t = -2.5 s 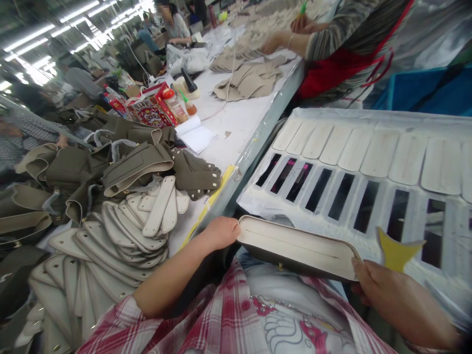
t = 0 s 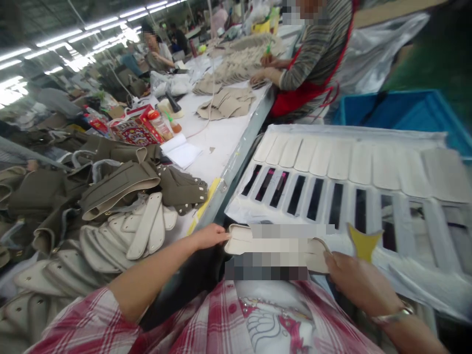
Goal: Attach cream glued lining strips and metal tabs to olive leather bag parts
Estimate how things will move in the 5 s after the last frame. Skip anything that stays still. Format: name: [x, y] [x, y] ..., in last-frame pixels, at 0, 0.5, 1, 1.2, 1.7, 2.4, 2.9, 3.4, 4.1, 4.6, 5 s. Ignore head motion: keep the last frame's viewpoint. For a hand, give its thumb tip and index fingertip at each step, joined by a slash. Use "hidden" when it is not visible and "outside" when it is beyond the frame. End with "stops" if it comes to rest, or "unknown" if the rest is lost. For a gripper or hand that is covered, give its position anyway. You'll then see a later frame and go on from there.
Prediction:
olive leather bag part with cream lining strip: [277, 252] [270, 251] [264, 248] [263, 247] [264, 248] [264, 248] [263, 248] [264, 248] stops
left hand: [234, 237]/[219, 245] [238, 239]/[222, 249] [310, 289]/[319, 264] [310, 286]/[316, 262] [308, 288]/[315, 263] [309, 284]/[315, 260] [310, 286]/[316, 261] [310, 290]/[317, 261] [310, 299]/[318, 260] [226, 236]/[218, 241] [231, 236]/[221, 239]
right hand: [333, 266]/[326, 263] [328, 266]/[334, 268] [331, 261]/[330, 266] [324, 258]/[323, 266] [328, 253]/[325, 270] [321, 257]/[334, 275] [322, 260]/[331, 275] [327, 252]/[329, 265] [311, 254]/[324, 262] [313, 254]/[326, 262] [319, 254]/[327, 263]

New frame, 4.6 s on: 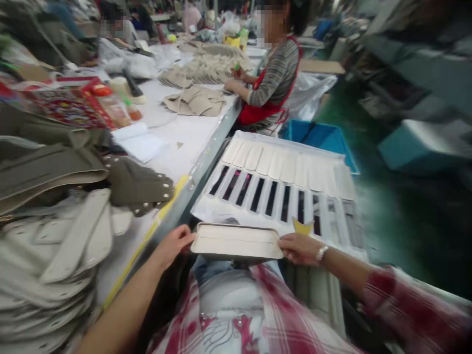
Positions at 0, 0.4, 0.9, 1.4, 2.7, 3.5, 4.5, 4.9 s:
left hand: [197, 232]/[188, 239] [202, 232]/[191, 237] [199, 233]/[189, 239] [250, 231]/[265, 233] [224, 232]/[239, 231] [199, 232]/[212, 226] [260, 264]/[255, 266] [260, 264]/[257, 265]
right hand: [274, 242]/[283, 248] [279, 242]/[284, 249] [279, 242]/[288, 250] [273, 234]/[265, 233] [256, 232]/[246, 234] [209, 227]/[204, 233] [276, 264]/[275, 265] [275, 265]/[277, 270]

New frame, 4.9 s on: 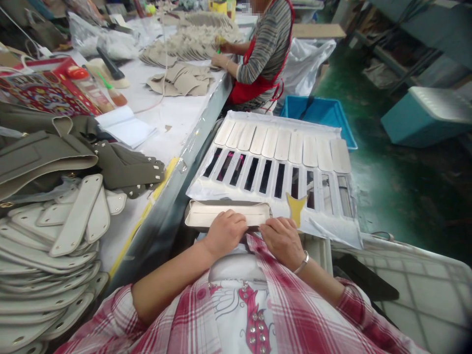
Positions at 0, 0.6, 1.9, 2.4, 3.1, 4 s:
olive leather bag part with cream lining strip: [227, 214] [227, 214] [225, 211] [224, 210] [217, 209] [233, 213]
left hand: [247, 229]/[245, 231] [250, 223]/[249, 226] [232, 220]/[228, 223] [206, 219]/[202, 221] [193, 212]/[191, 213] [234, 223]/[235, 197]
right hand: [261, 229]/[264, 234] [263, 225]/[271, 222] [235, 219]/[232, 233] [224, 215]/[221, 231] [205, 214]/[198, 230] [278, 214]/[273, 226]

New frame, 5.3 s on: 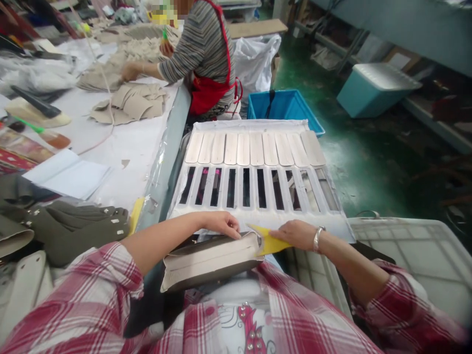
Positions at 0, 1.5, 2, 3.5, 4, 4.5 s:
yellow Y-shaped plastic tool: [271, 241] [266, 224] [254, 233] [275, 263] [272, 264] [270, 266]
left hand: [238, 238]/[230, 235] [241, 222]/[242, 241] [242, 241]/[247, 244] [254, 267]/[252, 228] [251, 260]/[255, 228] [244, 253]/[254, 231]
right hand: [270, 232]/[288, 241] [237, 222]/[247, 228] [227, 230]/[238, 233] [271, 267]/[272, 263] [263, 261]/[265, 262] [261, 260]/[261, 260]

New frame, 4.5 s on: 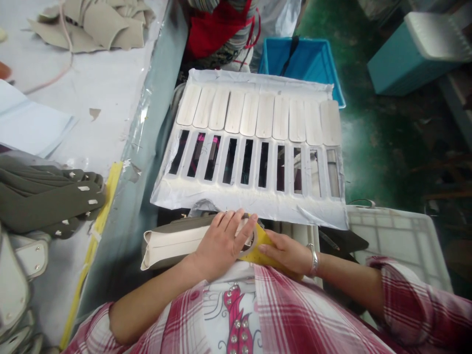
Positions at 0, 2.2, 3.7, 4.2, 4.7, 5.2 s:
olive leather bag part with cream lining strip: [195, 242] [192, 246] [182, 253] [183, 251] [183, 249] [184, 246]
yellow Y-shaped plastic tool: [265, 251] hidden [157, 224] [142, 225] [148, 228] [169, 229]
left hand: [240, 238]/[256, 217] [250, 260]/[243, 219] [111, 250]/[155, 231] unknown

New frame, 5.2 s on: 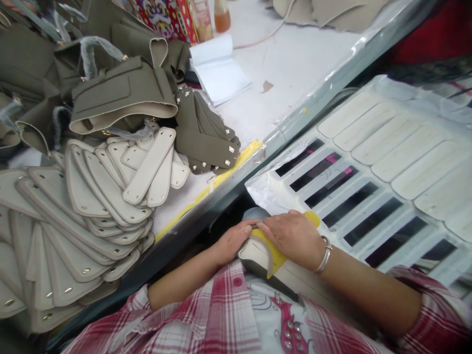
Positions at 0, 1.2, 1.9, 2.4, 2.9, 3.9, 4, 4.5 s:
olive leather bag part with cream lining strip: [295, 283] [294, 307] [304, 301] [317, 297] [309, 293] [304, 306] [306, 305] [296, 282]
yellow Y-shaped plastic tool: [280, 246] [230, 314] [232, 283] [248, 280] [244, 291] outside outside outside
left hand: [249, 226]/[261, 223] [225, 229]/[255, 237] [233, 229]/[257, 228] [254, 233]/[266, 228] [298, 257]/[278, 248] [245, 254]/[252, 233] [246, 254]/[253, 233] [249, 249]/[253, 230]
right hand: [257, 224]/[267, 230] [227, 300]/[231, 294] [230, 286]/[226, 275] [248, 285]/[239, 283] [240, 283]/[237, 291] outside outside outside

